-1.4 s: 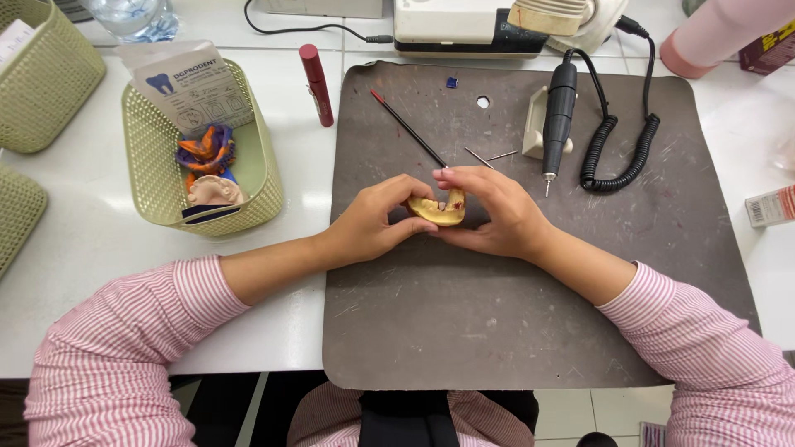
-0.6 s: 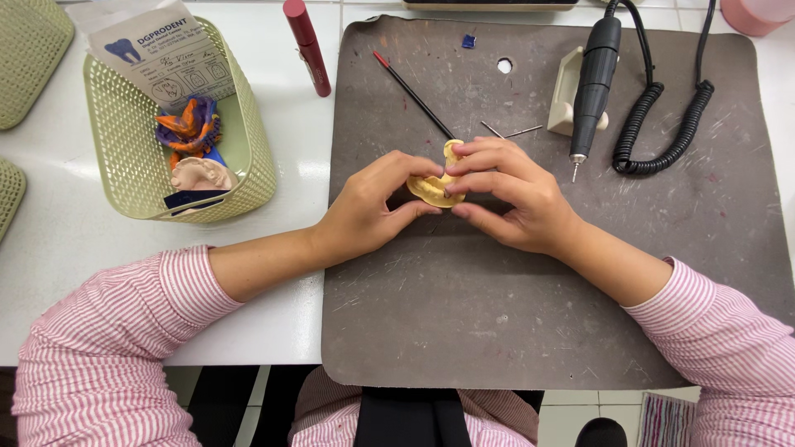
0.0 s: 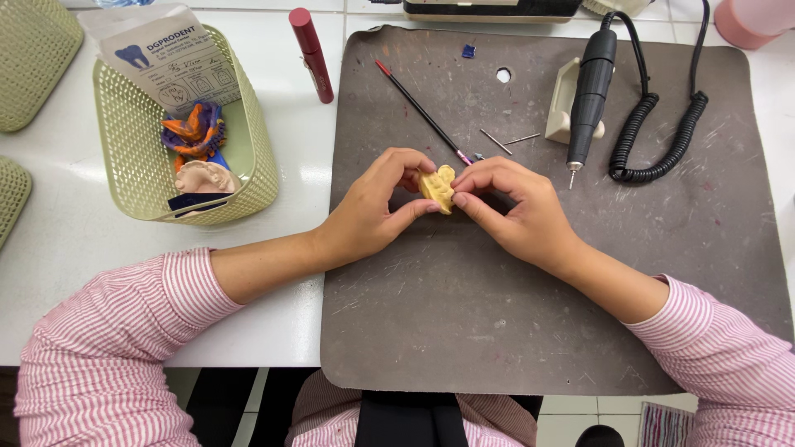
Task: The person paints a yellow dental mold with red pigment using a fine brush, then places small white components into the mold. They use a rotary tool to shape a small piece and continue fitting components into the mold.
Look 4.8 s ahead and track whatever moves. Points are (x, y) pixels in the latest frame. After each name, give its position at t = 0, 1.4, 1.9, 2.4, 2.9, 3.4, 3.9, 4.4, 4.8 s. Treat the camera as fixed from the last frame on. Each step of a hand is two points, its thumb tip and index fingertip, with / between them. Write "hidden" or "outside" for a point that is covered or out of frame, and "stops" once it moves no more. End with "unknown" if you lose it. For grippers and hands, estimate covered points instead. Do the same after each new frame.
yellow dental mold: (437, 187) (432, 187) (433, 194) (433, 193) (432, 192) (430, 184) (408, 157) (392, 162) (392, 162)
small white dental crown: hidden hidden hidden hidden hidden (461, 188) (499, 189) (448, 225) (448, 222)
left hand: (434, 210)/(433, 168) (435, 214)/(439, 157) (440, 222)/(439, 167) (439, 220)/(438, 169) (441, 219)/(440, 168) (439, 214)/(436, 160) (422, 193)/(424, 147) (435, 228)/(453, 208) (440, 226)/(450, 201)
right hand: (461, 201)/(461, 192) (457, 196)/(452, 188) (459, 200)/(452, 194) (459, 199)/(451, 195) (459, 199)/(452, 194) (478, 187)/(465, 186) (507, 186)/(493, 194) (460, 220)/(443, 225) (459, 220)/(447, 221)

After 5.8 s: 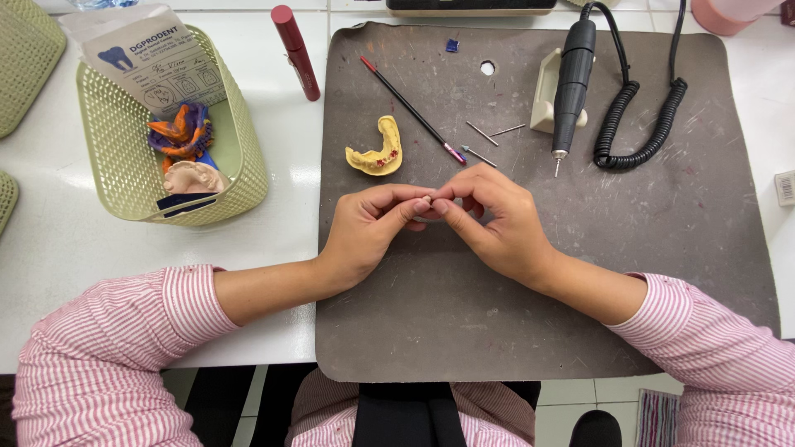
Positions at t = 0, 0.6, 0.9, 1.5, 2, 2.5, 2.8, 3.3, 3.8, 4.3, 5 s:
small white dental crown: (427, 200) (436, 200) (436, 204) (437, 209) (437, 214) (433, 209) (432, 205) (428, 206) (427, 217) stops
black rotary tool with coiled cord: (574, 82) (574, 82) (578, 80) (687, 9) outside (694, 78) (558, 235) (535, 253) (517, 269) (513, 272) (512, 275)
left hand: (418, 203)/(434, 194) (423, 208)/(433, 203) (425, 210)/(433, 206) (427, 217)/(437, 211) (428, 223)/(436, 217) (426, 216)/(434, 213) (422, 211)/(434, 207) (419, 211)/(427, 208) (419, 221)/(423, 213) stops
right hand: (442, 207)/(441, 198) (541, 103)/(598, 73) (567, 79)/(577, 90) (657, 2)/outside outside (710, 59)/(628, 98) (472, 212)/(490, 189) (455, 223)/(471, 204) (445, 239)/(457, 221) stops

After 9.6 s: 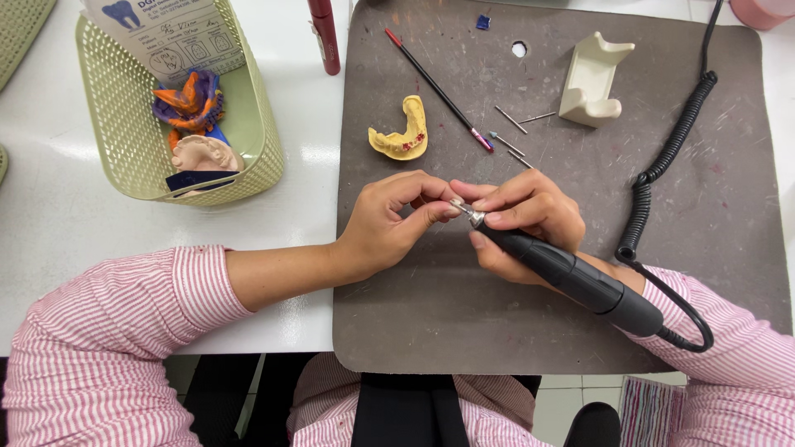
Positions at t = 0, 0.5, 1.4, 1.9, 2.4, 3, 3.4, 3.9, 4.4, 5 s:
black rotary tool with coiled cord: (566, 274) (564, 279) (565, 276) (568, 269) (571, 270) (590, 247) (651, 201) (649, 59) (634, 61) (636, 75)
left hand: (449, 210)/(452, 203) (450, 210)/(451, 203) (446, 207)/(452, 199) (445, 205)/(452, 199) (446, 207)/(453, 198) (449, 203)/(457, 189) (456, 208)/(452, 195) (444, 184)/(454, 194) (437, 172)/(452, 190) (449, 188)/(455, 189)
right hand: (474, 233)/(494, 216) (472, 233)/(493, 216) (473, 227)/(493, 209) (473, 225)/(492, 209) (474, 225)/(495, 209) (496, 201)/(517, 185) (569, 147)/(565, 144) (595, 64)/(594, 83) (606, 75)/(645, 31) outside

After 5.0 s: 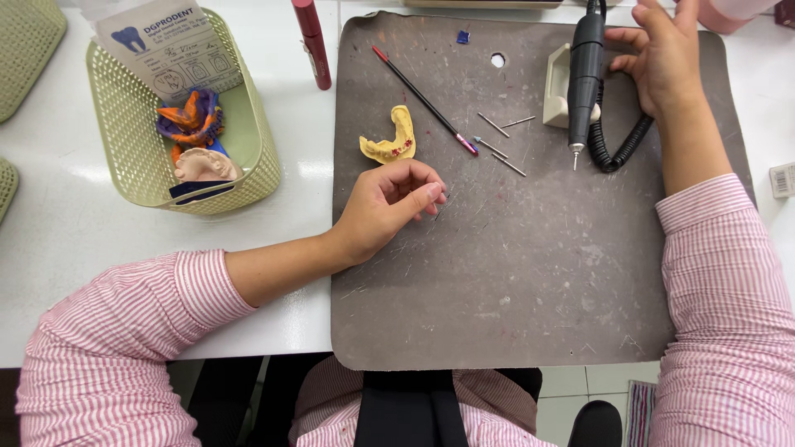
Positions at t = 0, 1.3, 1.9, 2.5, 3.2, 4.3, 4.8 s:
yellow dental mold: (393, 147) (393, 147) (393, 147) (393, 147) (393, 147) (418, 167) (421, 168)
small white dental crown: hidden (450, 187) (445, 183) (448, 187) (444, 181) (435, 183) (431, 175)
left hand: (433, 190)/(439, 190) (435, 190)/(448, 190) (434, 191)/(450, 188) (439, 199)/(449, 197) (430, 191)/(435, 171) (408, 189)/(407, 157) (412, 189)/(412, 158)
right hand: (640, 12)/outside (472, 199)/(477, 173) (462, 190)/(455, 174) (460, 194)/(459, 184) (456, 188)/(455, 176) (444, 188)/(442, 175) (438, 186)/(436, 174)

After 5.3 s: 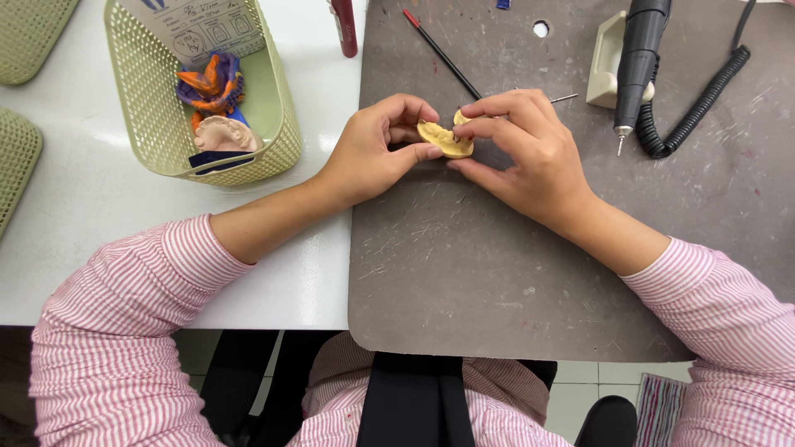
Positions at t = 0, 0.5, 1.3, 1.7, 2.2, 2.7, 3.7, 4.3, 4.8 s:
left hand: (435, 149)/(434, 119) (440, 155)/(438, 134) stops

